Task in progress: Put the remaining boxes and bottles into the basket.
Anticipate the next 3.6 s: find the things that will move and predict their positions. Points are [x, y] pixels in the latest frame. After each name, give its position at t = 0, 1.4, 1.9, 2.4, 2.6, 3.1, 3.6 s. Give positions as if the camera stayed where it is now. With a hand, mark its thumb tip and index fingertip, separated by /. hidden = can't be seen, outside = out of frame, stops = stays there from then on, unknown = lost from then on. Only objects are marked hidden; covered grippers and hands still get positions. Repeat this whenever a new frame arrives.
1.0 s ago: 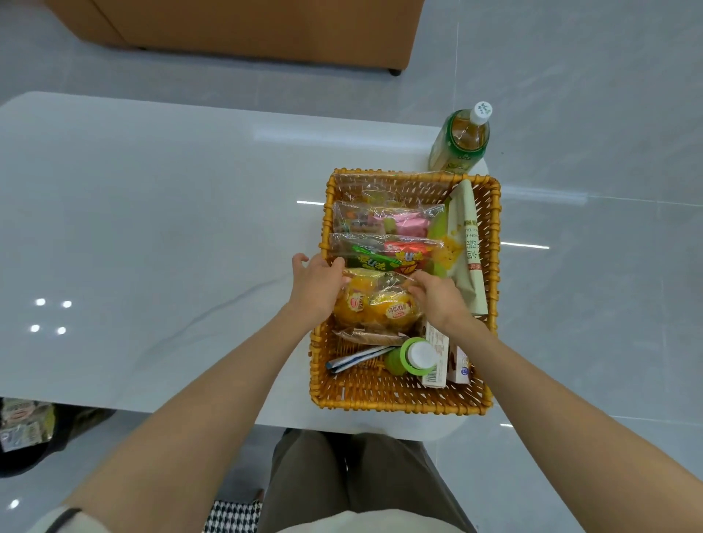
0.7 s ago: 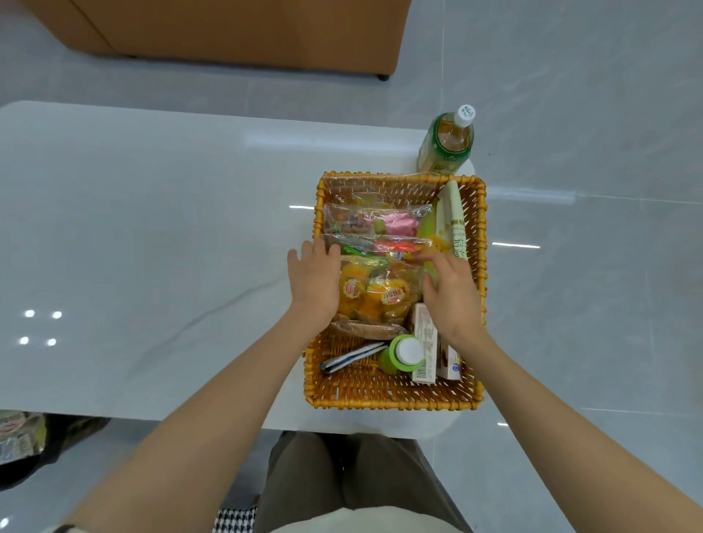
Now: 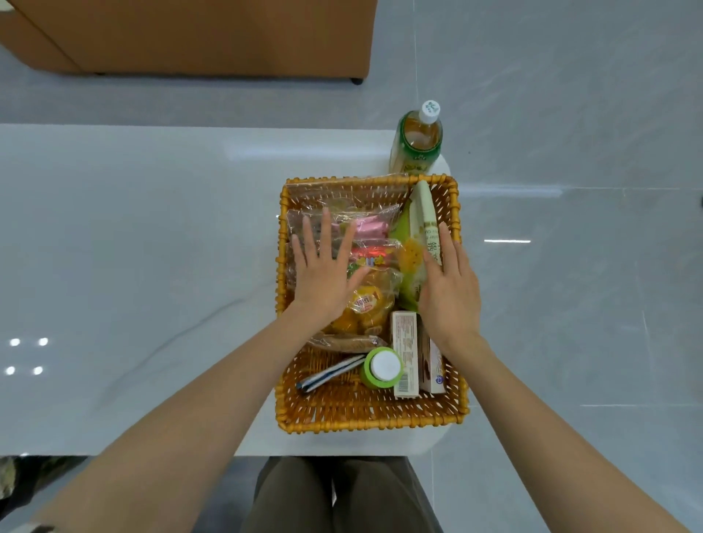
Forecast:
clear bag of yellow pastries: [358, 301] [328, 288] stops
pale green snack pouch: [421, 236] [424, 258] [430, 252] [430, 254] [429, 251] [430, 250] [431, 267]
white and brown box: [433, 363] [429, 339] [427, 338] [425, 348] [426, 348] [428, 345] [427, 355]
left hand: [367, 263]/[348, 218] [368, 318]/[405, 301] [414, 307]/[446, 292] [440, 324]/[414, 300] [440, 319]/[414, 296] [446, 315]/[420, 290] [398, 315]/[409, 295]
right hand: [426, 281]/[425, 239] [421, 373]/[436, 330] [418, 381]/[425, 336] [415, 354]/[425, 338] [394, 359]/[427, 342] [389, 361]/[427, 349] [417, 373]/[427, 349]

